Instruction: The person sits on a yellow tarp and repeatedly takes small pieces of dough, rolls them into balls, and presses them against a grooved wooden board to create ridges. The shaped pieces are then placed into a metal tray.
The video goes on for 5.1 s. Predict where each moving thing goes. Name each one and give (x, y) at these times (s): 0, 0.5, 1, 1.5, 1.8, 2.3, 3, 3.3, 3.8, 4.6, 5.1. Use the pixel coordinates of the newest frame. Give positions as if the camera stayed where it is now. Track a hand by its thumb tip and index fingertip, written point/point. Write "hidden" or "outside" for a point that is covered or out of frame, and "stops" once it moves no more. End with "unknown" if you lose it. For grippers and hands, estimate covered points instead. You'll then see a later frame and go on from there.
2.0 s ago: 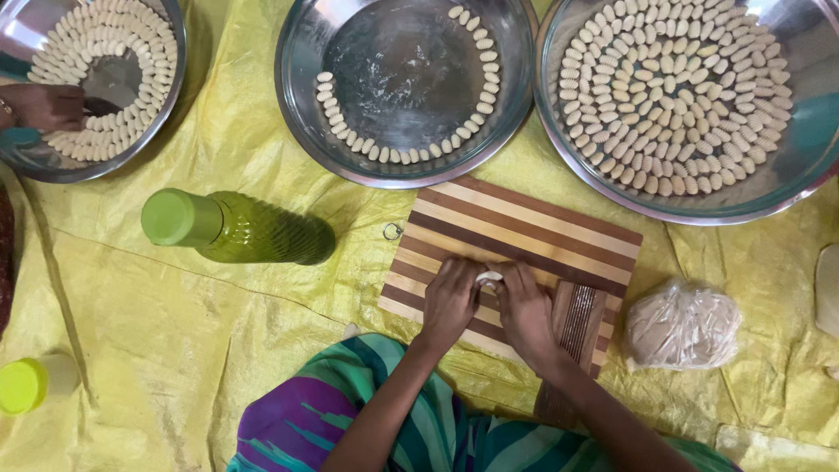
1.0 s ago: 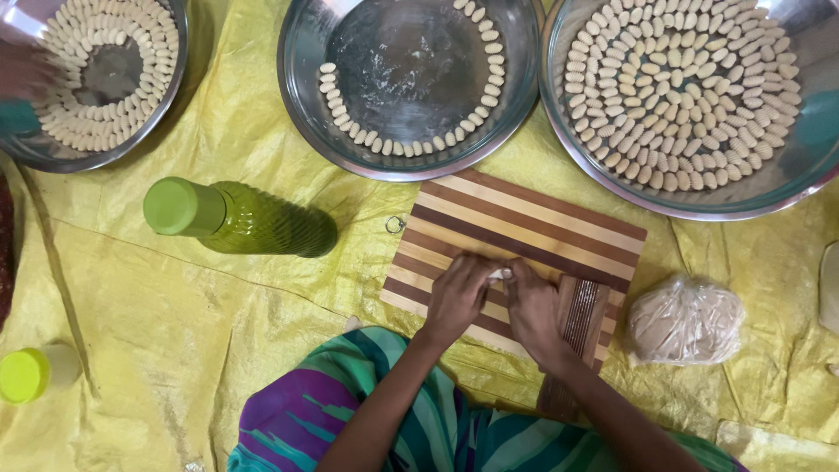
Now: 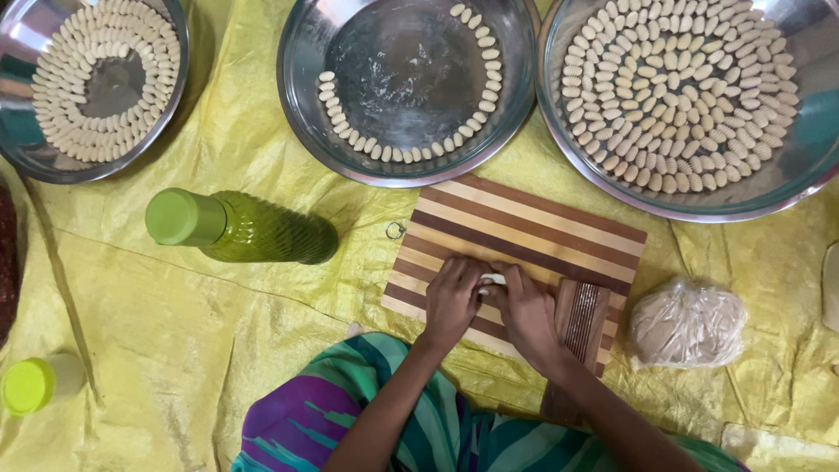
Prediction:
strip of dough: (492, 278) (492, 278) (472, 269) hidden hidden hidden hidden hidden hidden hidden outside
small dough piece: hidden hidden (517, 261) (513, 267) (510, 271) (506, 275) (497, 277) (507, 275) (505, 277) (496, 277) (538, 325)
left hand: (482, 283)/(483, 273) (484, 278)/(489, 269) (470, 271)/(470, 260) (468, 262)/(467, 240) (469, 262)/(468, 241) (469, 261)/(467, 246) (469, 261)/(470, 245) (468, 261)/(469, 247) (469, 261)/(470, 247) (467, 264)/(470, 251) (518, 403)/(494, 342)
right hand: (491, 287)/(499, 269) (499, 282)/(500, 277) (519, 265)/(516, 257) (520, 281)/(500, 274) (511, 275)/(504, 262) (508, 273)/(506, 271) (499, 277)/(499, 277) (508, 271)/(497, 264) (500, 277)/(494, 268) (499, 275)/(501, 276) (506, 278)/(503, 276)

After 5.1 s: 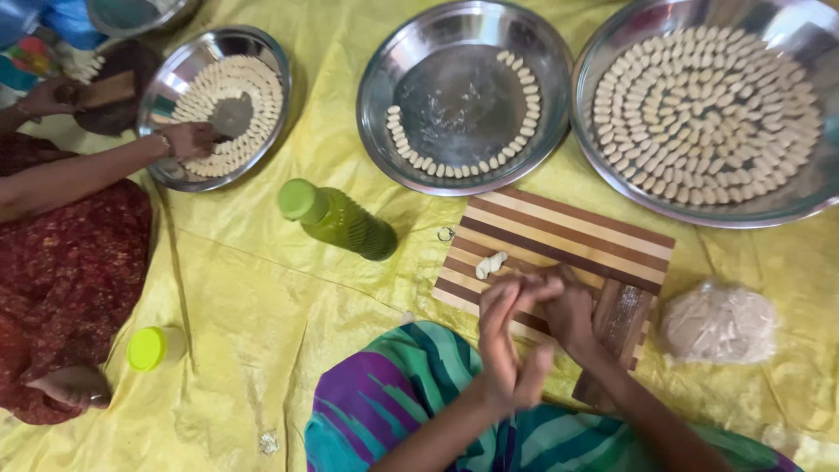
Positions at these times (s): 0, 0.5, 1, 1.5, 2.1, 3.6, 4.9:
small dough piece: (569, 315) (621, 367) (662, 351) (663, 349) (665, 347) (664, 338) (659, 329)
left hand: (537, 334)/(517, 283) (567, 401)/(543, 347) (590, 388)/(569, 353) (616, 394)/(630, 388) (592, 390)/(593, 376) (597, 395)/(595, 384) (599, 392)/(592, 388)
right hand: (539, 277)/(536, 275) (614, 369)/(618, 362) (665, 355)/(666, 350) (665, 348)/(653, 345) (666, 349)/(669, 340) (670, 339)/(660, 329) (658, 332)/(664, 328)

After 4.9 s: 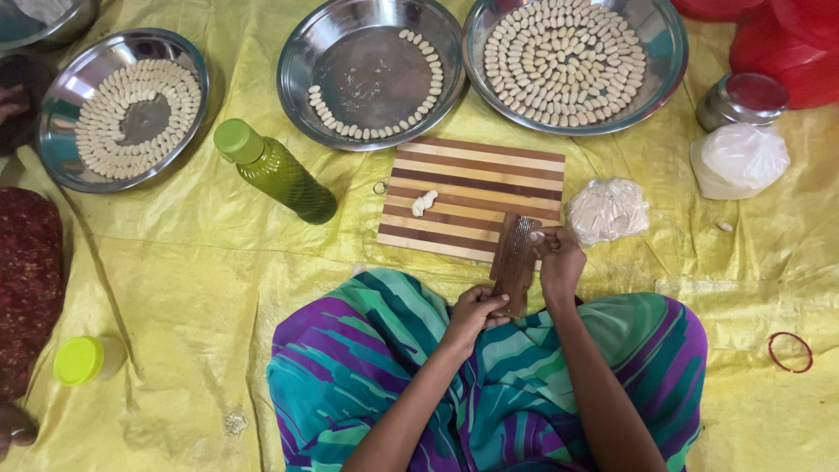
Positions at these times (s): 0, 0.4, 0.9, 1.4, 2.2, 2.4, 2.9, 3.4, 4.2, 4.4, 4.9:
grooved wooden paddle: (514, 265) (514, 268) (514, 265) (512, 264) (514, 272) (510, 275) (495, 256) stops
steel tray with an arc of dough pieces: (372, 71) (372, 71) (372, 71) (372, 71) (372, 71) (372, 71) (372, 71) (368, 92) (375, 93) stops
small dough piece: (535, 236) (521, 248) (513, 250) (516, 235) (522, 231) (531, 226) (485, 192) (466, 190) (461, 194) (448, 202) (356, 164)
left hand: (504, 295)/(500, 298) (507, 298)/(502, 302) (504, 294)/(498, 305) (500, 300)/(494, 311) (501, 310)/(493, 321) (499, 318)/(494, 322) (368, 200)/(361, 194) (311, 164)/(310, 166) (364, 208)/(357, 207) (355, 210)/(356, 209) (367, 203)/(371, 205)
right hand: (534, 237)/(538, 235) (518, 248)/(523, 240) (509, 253)/(517, 246) (524, 228)/(530, 224) (535, 234)/(530, 229) (540, 234)/(536, 226) (490, 199)/(487, 188) (471, 195)/(467, 186) (466, 197)/(461, 189) (453, 204)/(450, 195) (359, 162)/(357, 157)

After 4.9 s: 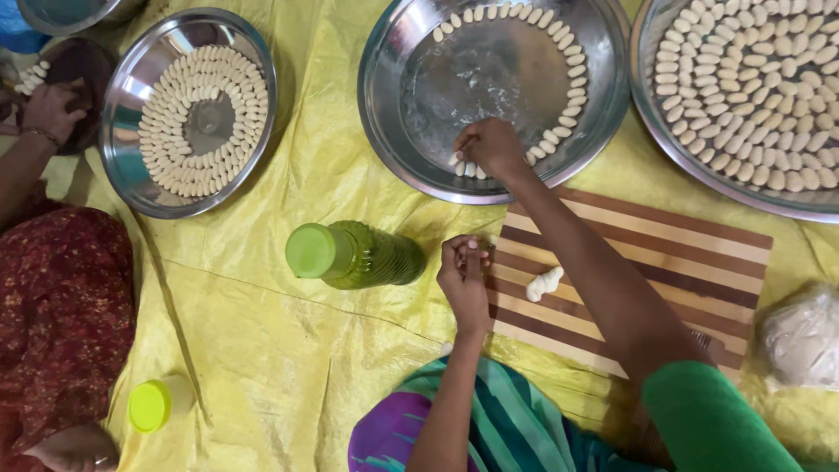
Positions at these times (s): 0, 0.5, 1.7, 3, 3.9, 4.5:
strip of dough: (544, 283) (544, 283) (562, 313) (563, 299) (577, 303) (567, 299)
left hand: (472, 242)/(478, 241) (472, 239)/(476, 238) (521, 252)/(520, 237) (575, 309)/(573, 298) (569, 309)/(585, 292) (567, 306)/(575, 295)
right hand: (460, 156)/(457, 149) (455, 159)/(453, 153) (570, 312)/(575, 292) (593, 309)/(586, 299) (587, 305)/(581, 298) (595, 310)/(595, 301)

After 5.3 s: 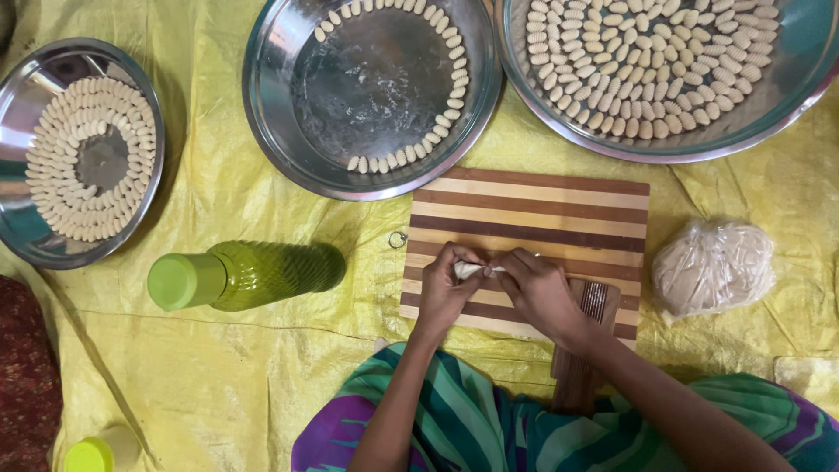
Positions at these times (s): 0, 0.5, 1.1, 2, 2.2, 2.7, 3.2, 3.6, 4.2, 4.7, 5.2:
grooved wooden paddle: (583, 347) (583, 347) (583, 347) (583, 347) (583, 347) (583, 347) (593, 295) (578, 308) stops
strip of dough: (468, 269) (455, 248) (456, 244) (443, 239) stops
small dough piece: hidden (533, 236) (523, 242) (561, 259) (567, 260) (601, 265) (612, 244) (607, 247) (611, 259) (601, 246) (589, 249)
left hand: (487, 271)/(478, 262) (448, 250)/(461, 232) (448, 254)/(445, 242) outside outside outside (583, 350)/(574, 353) (564, 343)/(561, 354) (562, 346)/(560, 356) stops
right hand: (500, 274)/(495, 265) (534, 236)/(528, 225) (518, 239)/(523, 237) (565, 264)/(569, 249) (583, 263)/(579, 250) (606, 268)/(606, 263) (630, 251)/(619, 226) (607, 252)/(604, 245) (613, 258)/(600, 250) (609, 249)/(595, 240) (596, 253)/(593, 246)

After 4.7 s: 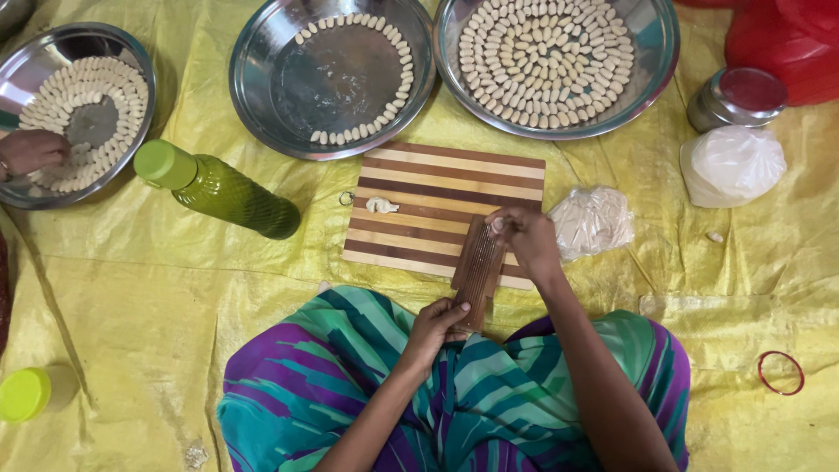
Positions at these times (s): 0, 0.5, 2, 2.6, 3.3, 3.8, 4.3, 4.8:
small dough piece: (496, 226) (488, 228) (489, 234) (473, 225) (474, 227) (475, 227) (484, 218) (482, 222)
left hand: (465, 304)/(463, 318) (462, 305)/(460, 319) (465, 309)/(463, 319) (461, 324)/(460, 333) stops
right hand: (500, 227)/(492, 222) (492, 231)/(490, 226) (487, 236)/(491, 227) (472, 222)/(469, 226) (472, 230)/(467, 227) (468, 238)/(477, 222) (476, 225)/(474, 221) (486, 217)/(479, 221)

